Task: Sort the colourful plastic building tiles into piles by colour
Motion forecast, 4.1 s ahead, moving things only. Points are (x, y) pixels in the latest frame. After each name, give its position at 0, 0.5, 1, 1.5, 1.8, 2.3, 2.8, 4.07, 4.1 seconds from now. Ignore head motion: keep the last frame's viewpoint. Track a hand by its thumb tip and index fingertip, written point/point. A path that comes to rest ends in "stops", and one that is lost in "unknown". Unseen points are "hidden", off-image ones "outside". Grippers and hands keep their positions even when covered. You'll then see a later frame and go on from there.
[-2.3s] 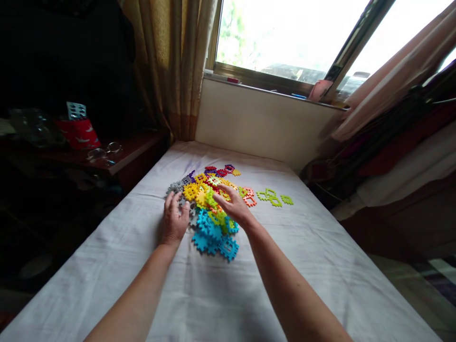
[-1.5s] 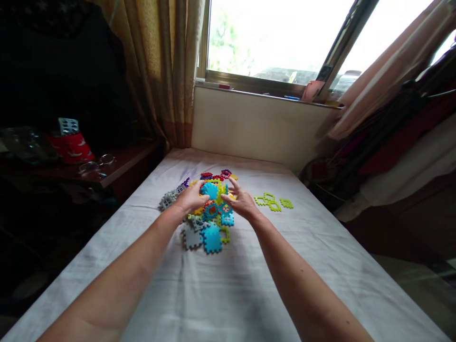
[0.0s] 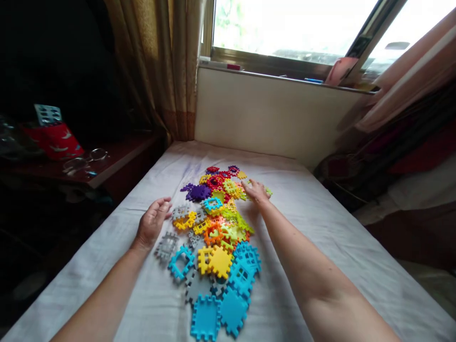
heap of mixed-colour plastic tiles: (214, 233) (215, 238) (219, 221) (222, 226) (221, 224) (222, 232) (231, 240) stops
blue window tile: hidden hidden hidden hidden hidden hidden (244, 210) (287, 236) (289, 236)
left hand: (168, 203)/(170, 200) (188, 244)/(187, 215) (202, 229)/(204, 213) (214, 253)/(213, 226) (172, 235)/(172, 220) (168, 234)/(167, 222) (176, 238)/(177, 226) stops
right hand: (240, 181)/(245, 181) (227, 283)/(222, 236) (241, 218)/(244, 200) (239, 252)/(237, 230) (263, 245)/(256, 238) (216, 264)/(214, 252) (255, 222)/(250, 217) (289, 245)/(290, 238) (291, 245)/(292, 238)

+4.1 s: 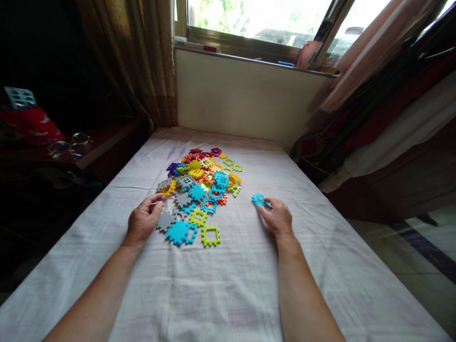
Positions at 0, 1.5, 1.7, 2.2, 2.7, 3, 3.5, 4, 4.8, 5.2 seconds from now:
solid blue tile: (177, 233) (273, 198) (269, 200) (268, 202) (268, 202) hidden hidden hidden hidden hidden
blue open frame tile: (189, 234) (189, 234) (189, 234) (189, 234) (184, 230) (247, 192) (260, 201) (266, 201) hidden hidden
blue arch cut-out tile: (209, 204) (209, 204) (209, 204) (209, 204) (209, 204) (209, 204) (209, 204) (208, 205) (268, 201) (268, 203)
left hand: (162, 203)/(161, 197) (162, 204)/(163, 197) (162, 204)/(162, 197) (162, 204)/(163, 197) (174, 210)/(177, 206) (181, 217)/(184, 211) (188, 222)/(188, 213) (184, 223)/(184, 218) (182, 218)/(182, 216) (186, 221)/(187, 219)
right hand: (259, 206)/(261, 201) (271, 201)/(276, 200) (270, 203)/(275, 202) (202, 224)/(203, 219) (189, 240)/(187, 234) (245, 200)/(245, 200) (257, 200)/(257, 195) (211, 216)/(209, 209) (280, 200)/(276, 200) (275, 198)/(271, 198)

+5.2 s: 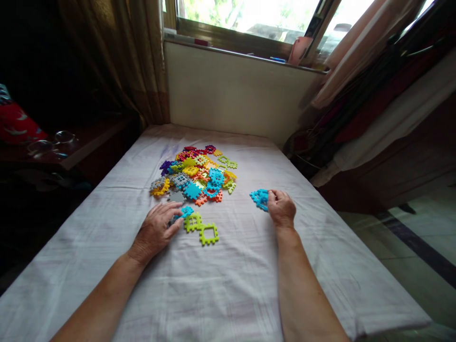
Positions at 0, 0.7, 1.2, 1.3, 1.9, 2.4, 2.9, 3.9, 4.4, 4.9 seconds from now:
blue lattice tile: (185, 213) (232, 190) (260, 194) (259, 196) (262, 197) hidden hidden hidden hidden hidden
blue cut-out tile: (212, 190) (212, 190) (212, 190) (212, 190) (211, 190) (257, 195) (262, 195) hidden hidden hidden
solid blue tile: (192, 191) (192, 191) (192, 191) (192, 191) (192, 191) (192, 191) (192, 191) (278, 188) (267, 197) (266, 197)
green open frame tile: (208, 235) (208, 235) (202, 223) (196, 220) (193, 220) stops
green window tile: (192, 222) (192, 222) (184, 210) (180, 207) stops
left hand: (181, 219)/(182, 217) (196, 231)/(199, 212) (199, 231)/(206, 226) (194, 227)/(201, 223) (182, 217)/(187, 213) stops
right hand: (269, 193)/(265, 193) (238, 196)/(234, 194) (266, 199)/(262, 195) (262, 198)/(257, 194) (212, 198)/(210, 196) (262, 194)/(260, 193) (245, 196)/(243, 192) (274, 193)/(278, 191) (274, 198)/(277, 198) (223, 184)/(223, 176)

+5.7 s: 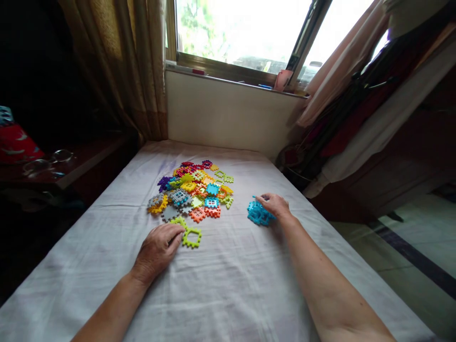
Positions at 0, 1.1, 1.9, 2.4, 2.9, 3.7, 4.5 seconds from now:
blue square tile: (212, 190) (248, 200) (249, 202) hidden hidden hidden hidden
blue lattice tile: (212, 202) (212, 202) (213, 202) (250, 204) (253, 206) hidden hidden
blue open frame tile: hidden hidden hidden hidden (182, 202) (223, 195) (254, 208)
left hand: (182, 235)/(185, 233) (181, 235)/(185, 233) (181, 235)/(185, 233) (181, 235)/(185, 233) (179, 233)/(183, 230) (161, 219)/(166, 217) (157, 203)/(158, 198)
right hand: (257, 197)/(260, 198) (251, 193)/(248, 193) (215, 205)/(214, 204) (253, 205)/(253, 201) (198, 207)/(199, 202) (225, 199)/(229, 182) (279, 205)/(281, 205)

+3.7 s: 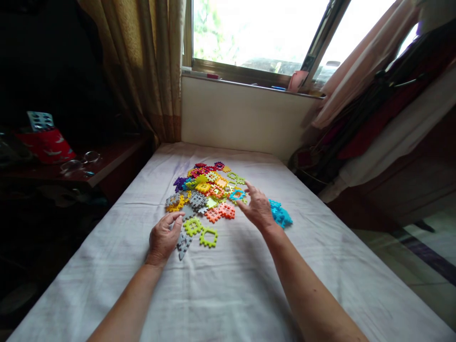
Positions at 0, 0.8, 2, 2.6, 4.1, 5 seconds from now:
blue open frame tile: (237, 196) (267, 209) hidden hidden hidden hidden
blue toothed tile: (187, 184) (187, 184) (263, 200) (263, 204) hidden hidden
left hand: (180, 217)/(184, 215) (175, 202)/(175, 197) (260, 199)/(259, 199) (207, 201)/(206, 193) (206, 206)/(202, 208) (202, 199)/(198, 199)
right hand: (239, 200)/(244, 182) (295, 208)/(297, 207) (300, 208)/(294, 205) (297, 207)/(291, 204) (292, 208)/(288, 206) (293, 207)/(288, 205)

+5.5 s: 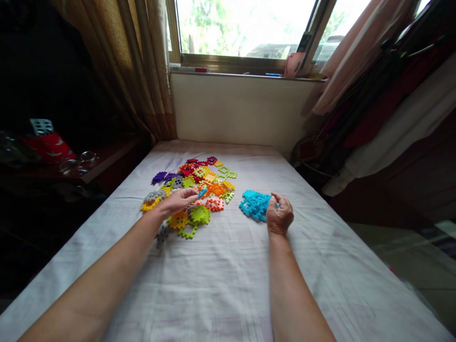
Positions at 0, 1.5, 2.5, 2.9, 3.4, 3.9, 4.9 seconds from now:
heap of mixed-colour plastic tiles: (192, 193) (188, 193) (186, 193) (185, 197) (185, 197) (185, 197) (182, 201)
blue toothed tile: (202, 193) (271, 201) hidden hidden hidden hidden hidden
pile of blue tiles: (256, 205) (256, 205) (257, 200) (256, 186) (259, 168) stops
left hand: (200, 198)/(196, 199) (236, 207)/(238, 198) (202, 201)/(203, 191) (141, 190)/(141, 188) (143, 193)/(144, 193) (145, 194)/(146, 192) (151, 195)/(150, 190)
right hand: (274, 199)/(270, 196) (283, 202)/(281, 200) (243, 207)/(252, 195) (244, 188)/(252, 182) (249, 168)/(257, 165) (232, 163)/(235, 157) (180, 189)/(183, 190)

